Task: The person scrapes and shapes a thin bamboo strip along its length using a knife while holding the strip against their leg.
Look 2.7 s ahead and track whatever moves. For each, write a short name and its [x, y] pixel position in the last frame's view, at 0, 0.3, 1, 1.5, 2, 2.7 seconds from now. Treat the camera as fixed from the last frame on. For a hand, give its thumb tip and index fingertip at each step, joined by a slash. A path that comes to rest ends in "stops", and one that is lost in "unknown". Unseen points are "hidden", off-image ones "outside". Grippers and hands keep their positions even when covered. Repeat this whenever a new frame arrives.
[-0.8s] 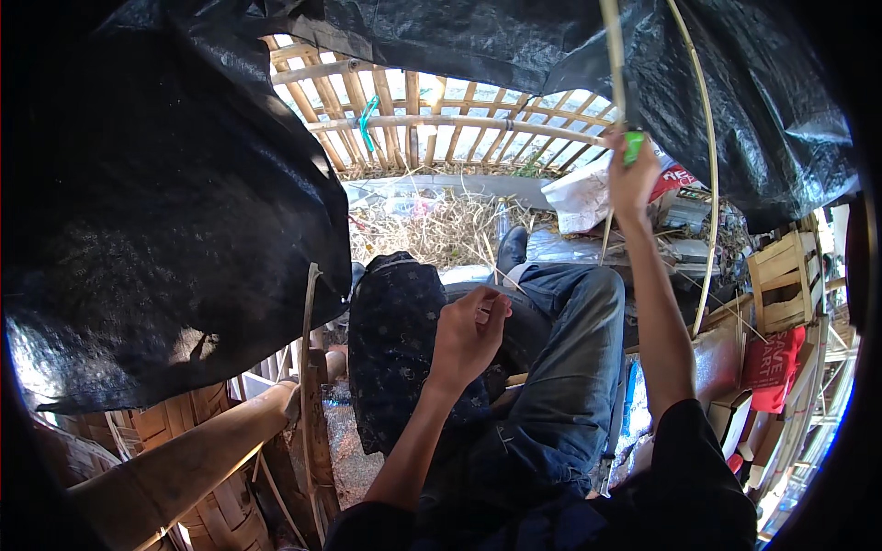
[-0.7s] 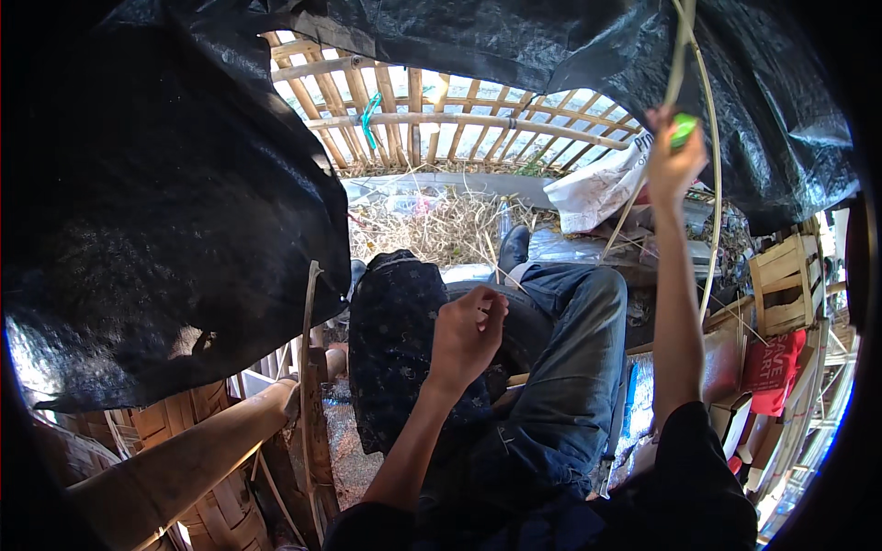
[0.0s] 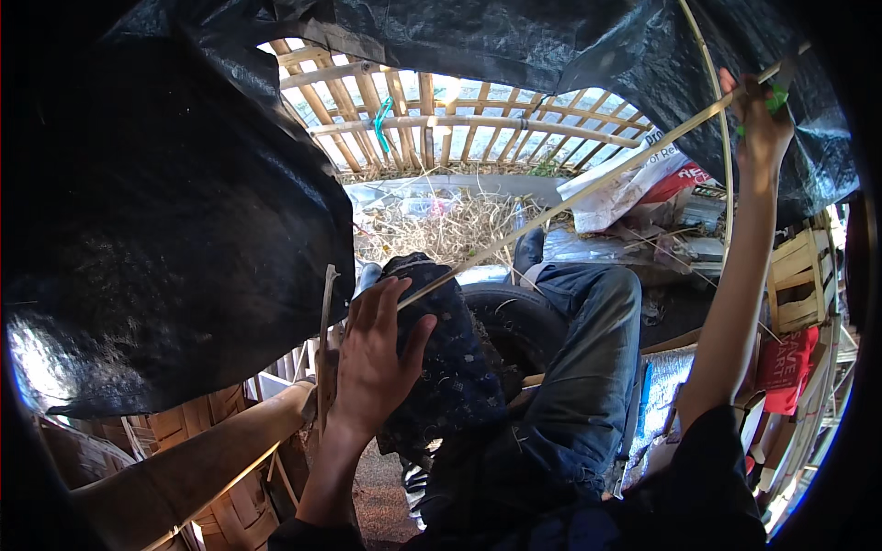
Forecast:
thin bamboo strip: [595, 186] [525, 298] [453, 316] [487, 243] [476, 270] [475, 329]
green-handled knife: [774, 99] [636, 178] [502, 251] [609, 169] [612, 176] [537, 231]
left hand: [423, 316]/[408, 285] [394, 375]/[393, 366] [427, 376]/[429, 382] [343, 395]/[334, 384] [440, 328]/[428, 325] [462, 324]/[468, 343]
right hand: [744, 86]/[741, 83] [606, 182]/[608, 181] [479, 266]/[486, 269] [577, 172]/[584, 178] [584, 187]/[592, 192] [512, 253]/[516, 253]

